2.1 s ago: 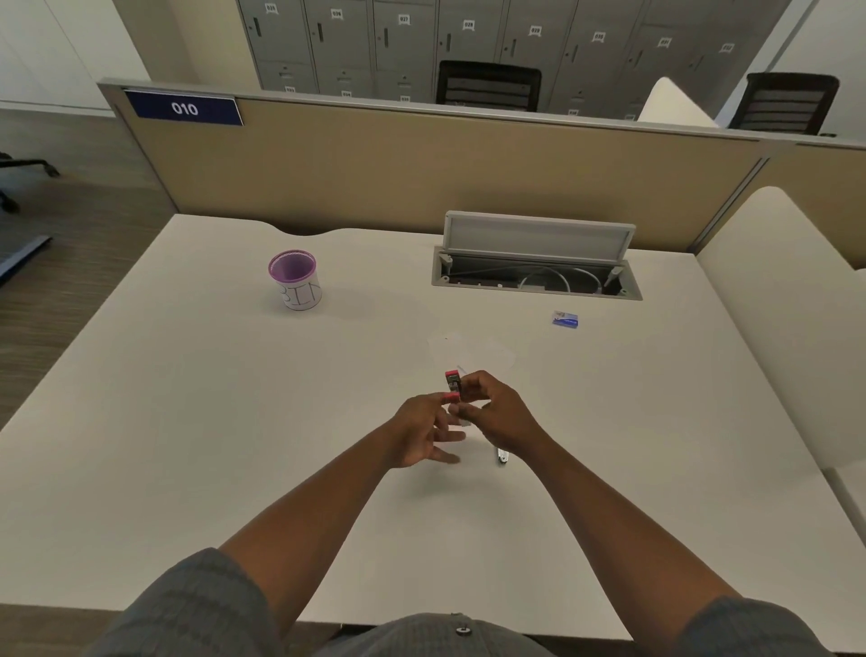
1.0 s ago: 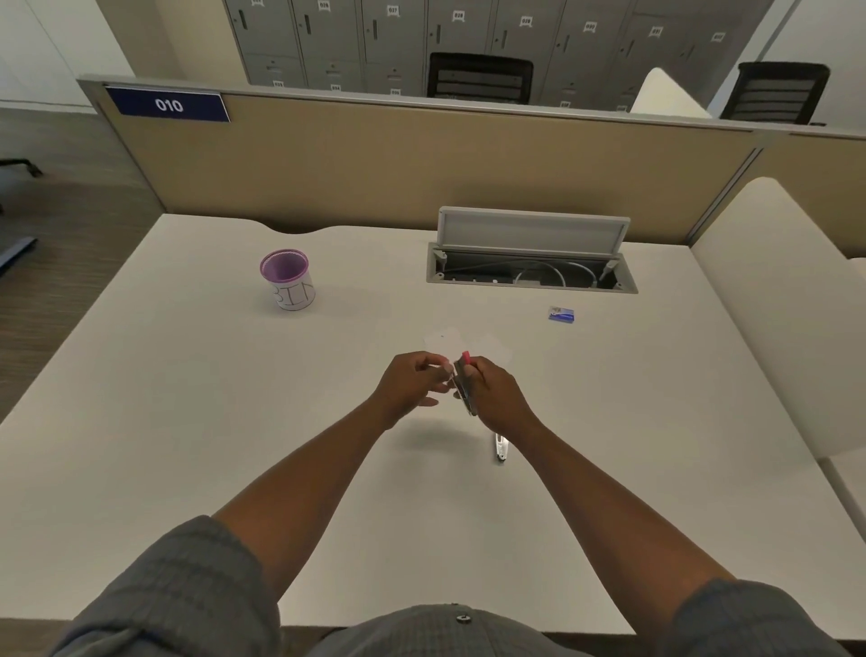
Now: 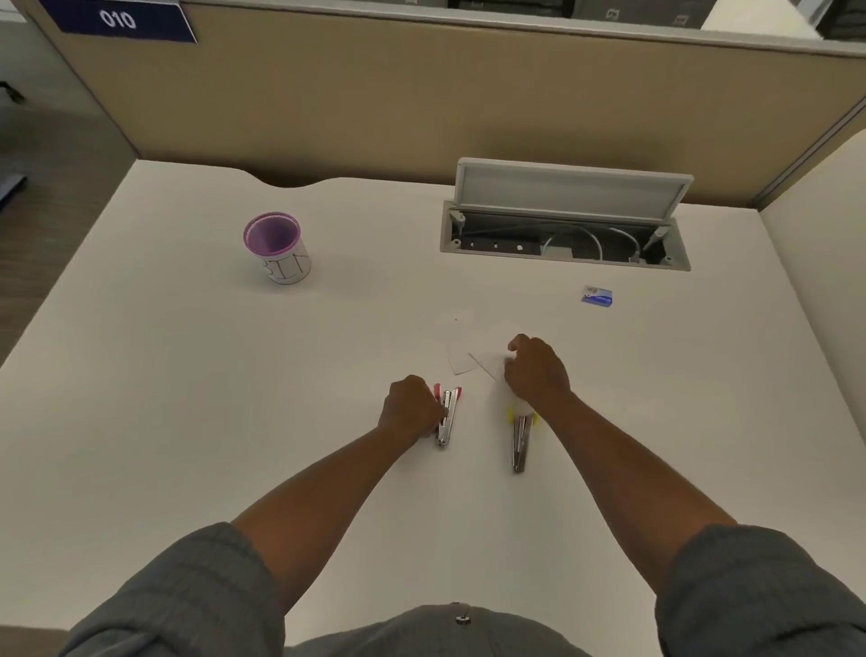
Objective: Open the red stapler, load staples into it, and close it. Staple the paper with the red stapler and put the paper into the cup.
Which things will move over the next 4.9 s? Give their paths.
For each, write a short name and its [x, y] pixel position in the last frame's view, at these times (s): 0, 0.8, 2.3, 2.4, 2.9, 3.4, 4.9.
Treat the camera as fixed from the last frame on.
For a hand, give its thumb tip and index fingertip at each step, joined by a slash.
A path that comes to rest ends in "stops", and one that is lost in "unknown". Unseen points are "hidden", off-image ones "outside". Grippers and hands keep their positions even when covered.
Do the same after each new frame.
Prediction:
small white paper: [492, 355] [495, 359] [489, 423] [488, 421] [470, 423] [464, 434] [363, 391]
left hand: [436, 413]/[430, 416] [418, 383]/[422, 402] [460, 380]/[463, 387] [463, 394]/[460, 385] [438, 393]/[453, 389] [429, 393]/[455, 390] [360, 383]/[369, 362]
right hand: [511, 359]/[513, 347] [515, 347]/[517, 349] [522, 394]/[496, 386] [518, 394]/[492, 389] [488, 394]/[481, 380] [472, 392]/[464, 394] [438, 421]/[445, 426]

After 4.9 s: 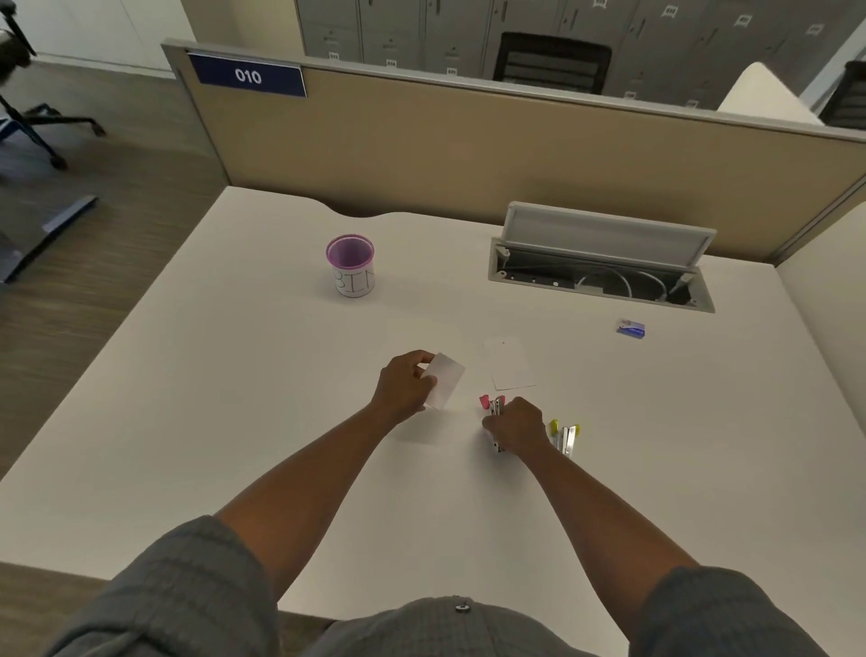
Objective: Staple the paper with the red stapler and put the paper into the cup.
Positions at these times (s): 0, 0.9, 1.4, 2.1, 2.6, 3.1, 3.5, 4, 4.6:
red stapler: [495, 417] [543, 429] [550, 428] [544, 418] [540, 411] [544, 410] [538, 406] [532, 431] [504, 440]
small white paper: [442, 379] [502, 373] [516, 376] [522, 385] [524, 378] [529, 372] [522, 369] [506, 362] [494, 363]
left hand: [429, 380]/[437, 363] [485, 378]/[491, 360] [502, 374]/[504, 363] [520, 378]/[509, 369] [508, 388]/[503, 389] [513, 387]/[508, 385] [504, 384]/[500, 383] [485, 377]/[480, 377] [474, 374]/[466, 375]
right hand: [492, 423]/[498, 428] [548, 391]/[516, 412] [546, 402]/[525, 418] [535, 389]/[521, 408] [534, 385]/[519, 400] [534, 381]/[527, 395] [531, 375]/[519, 389] [515, 416]/[518, 419] [496, 424]/[515, 435]

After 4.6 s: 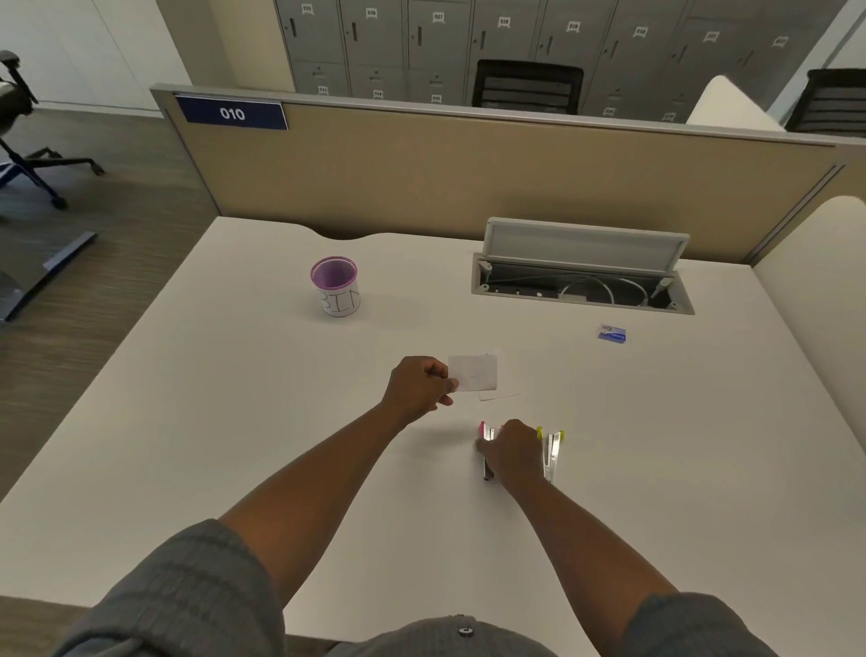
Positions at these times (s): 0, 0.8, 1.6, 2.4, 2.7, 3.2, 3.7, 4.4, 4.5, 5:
small white paper: [472, 373] [505, 389] [548, 371] [545, 364] [544, 362] [544, 358] [550, 353] [546, 367] [547, 367] [532, 361]
left hand: [453, 384]/[446, 386] [490, 379]/[485, 370] [526, 354]/[532, 363] [515, 366]/[531, 352] [498, 360]/[531, 349] [515, 363]/[523, 346] [500, 343]/[522, 349] [521, 350]/[523, 367] [521, 350]/[522, 365] [507, 345]/[507, 361]
right hand: [480, 433]/[500, 443] [514, 391]/[515, 383] [560, 357]/[552, 364] [570, 358]/[560, 350] [581, 359]/[562, 349] [569, 357]/[560, 347] [563, 356]/[562, 349] [551, 354]/[548, 363] [545, 356]/[545, 358] [541, 349]/[535, 357]

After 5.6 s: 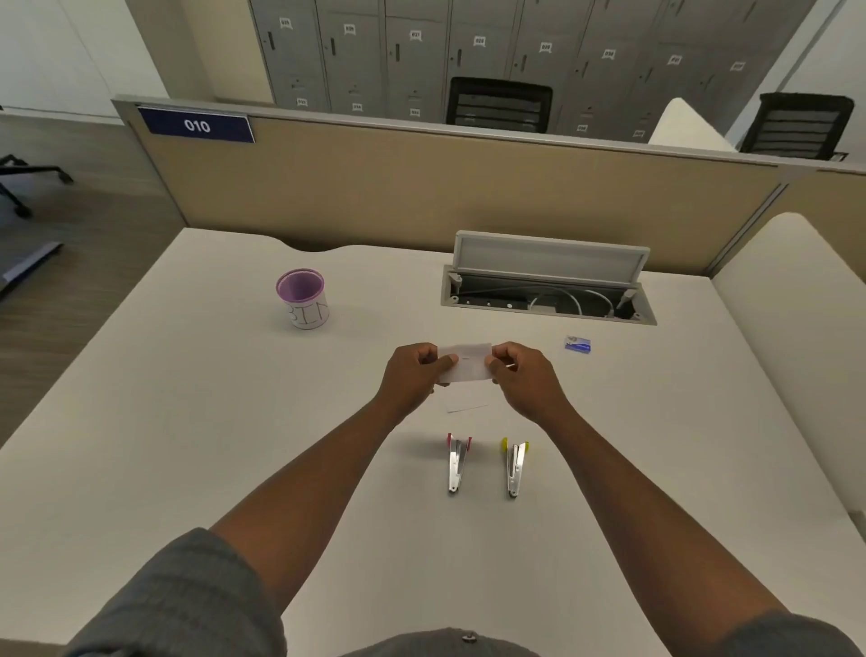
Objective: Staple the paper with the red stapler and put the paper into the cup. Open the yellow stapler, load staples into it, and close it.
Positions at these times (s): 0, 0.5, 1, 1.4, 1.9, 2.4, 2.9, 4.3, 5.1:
small white paper: [465, 362] [402, 324] [295, 271] [291, 280] [294, 283] hidden hidden hidden hidden
yellow stapler: [514, 467] [514, 467] [514, 467] [514, 467] [514, 467] [514, 467] [512, 468] [506, 428] [499, 433]
left hand: [450, 358]/[440, 372] [374, 392]/[365, 367] [368, 409]/[352, 380] [365, 408]/[350, 380] [367, 408]/[352, 380] [436, 406]/[440, 400] [512, 458]/[497, 432] [510, 418]/[500, 418] [496, 419]/[503, 408]
right hand: [491, 356]/[488, 355] [421, 305]/[421, 309] [312, 248]/[312, 256] [295, 262]/[299, 259] [374, 284]/[369, 289] [484, 394]/[479, 394] [521, 454]/[531, 431] [514, 412]/[508, 409] [505, 424]/[500, 415]

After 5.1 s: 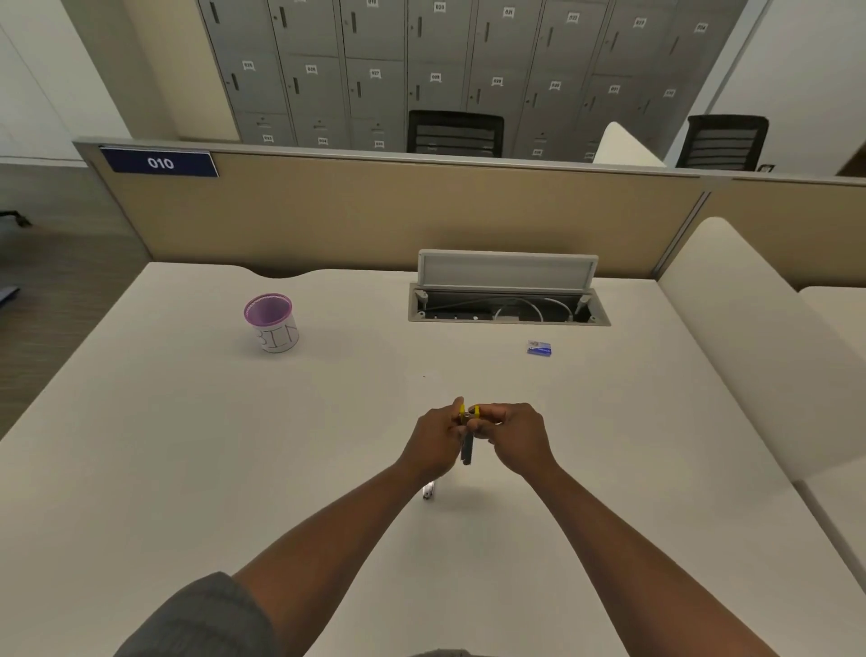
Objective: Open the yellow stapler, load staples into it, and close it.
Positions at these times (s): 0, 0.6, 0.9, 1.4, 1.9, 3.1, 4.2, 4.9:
yellow stapler: [467, 433] [471, 429] [476, 433] [479, 428] [463, 409] [464, 421] [468, 429] [470, 426]
left hand: [463, 420]/[470, 409] [475, 416]/[465, 420] [478, 413]/[472, 423] [455, 409]/[456, 412] [447, 401]/[459, 400] [462, 402]/[480, 402] [467, 419]/[483, 413] [465, 410]/[470, 414]
right hand: [470, 423]/[465, 415] [474, 412]/[468, 409] [484, 413]/[476, 416] [515, 395]/[509, 398] [497, 432]/[505, 419] [480, 375]/[474, 361] [483, 394]/[471, 387] [490, 466]/[491, 442]

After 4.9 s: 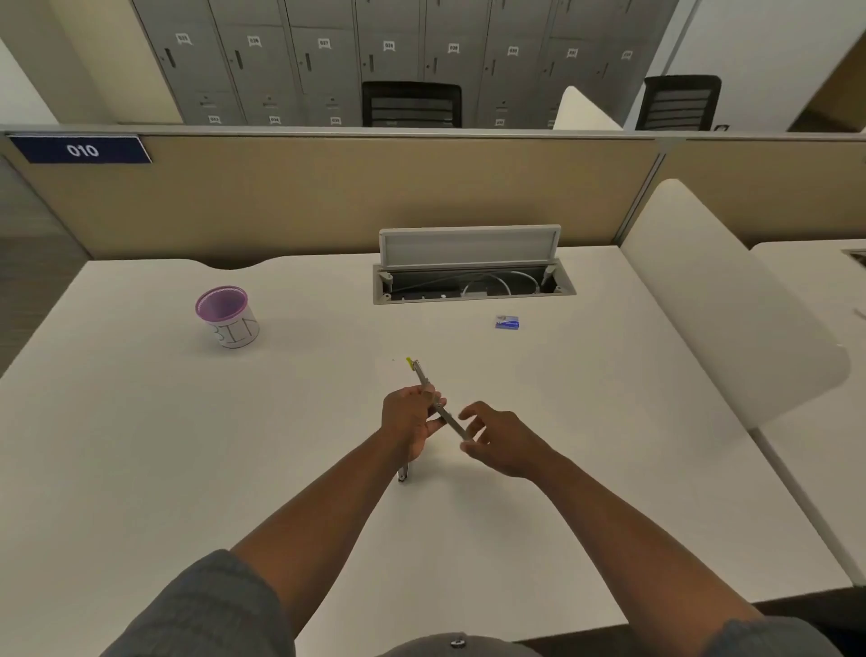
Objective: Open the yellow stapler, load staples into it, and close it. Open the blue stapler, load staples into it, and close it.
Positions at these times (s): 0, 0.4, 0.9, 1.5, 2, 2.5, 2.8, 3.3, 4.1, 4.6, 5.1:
yellow stapler: [440, 406] [460, 432] [471, 444] [472, 448] [472, 448] [472, 448] [472, 448] [472, 448] [472, 448] [472, 448] hidden
blue staple box: [506, 322] [506, 322] [506, 322] [506, 322] [495, 328] [475, 355] [464, 382] [437, 397] [427, 411] [423, 412] [402, 410]
left hand: [434, 391]/[439, 395] [458, 423]/[457, 428] [465, 442]/[458, 448] [453, 429]/[454, 422] [448, 431]/[454, 412] [447, 378]/[447, 374] [454, 371]/[439, 378] [428, 395]/[428, 402] [414, 404]/[418, 415] [408, 406]/[411, 417] [389, 411]/[390, 417]
right hand: [461, 445]/[461, 420] [490, 430]/[485, 428] [503, 433]/[491, 433] [506, 335]/[496, 319] [503, 330]/[495, 321] [477, 357]/[464, 343] [461, 385]/[446, 364] [446, 399]/[453, 376] [452, 416]/[447, 416] [455, 411]/[454, 411] [462, 440]/[465, 440]

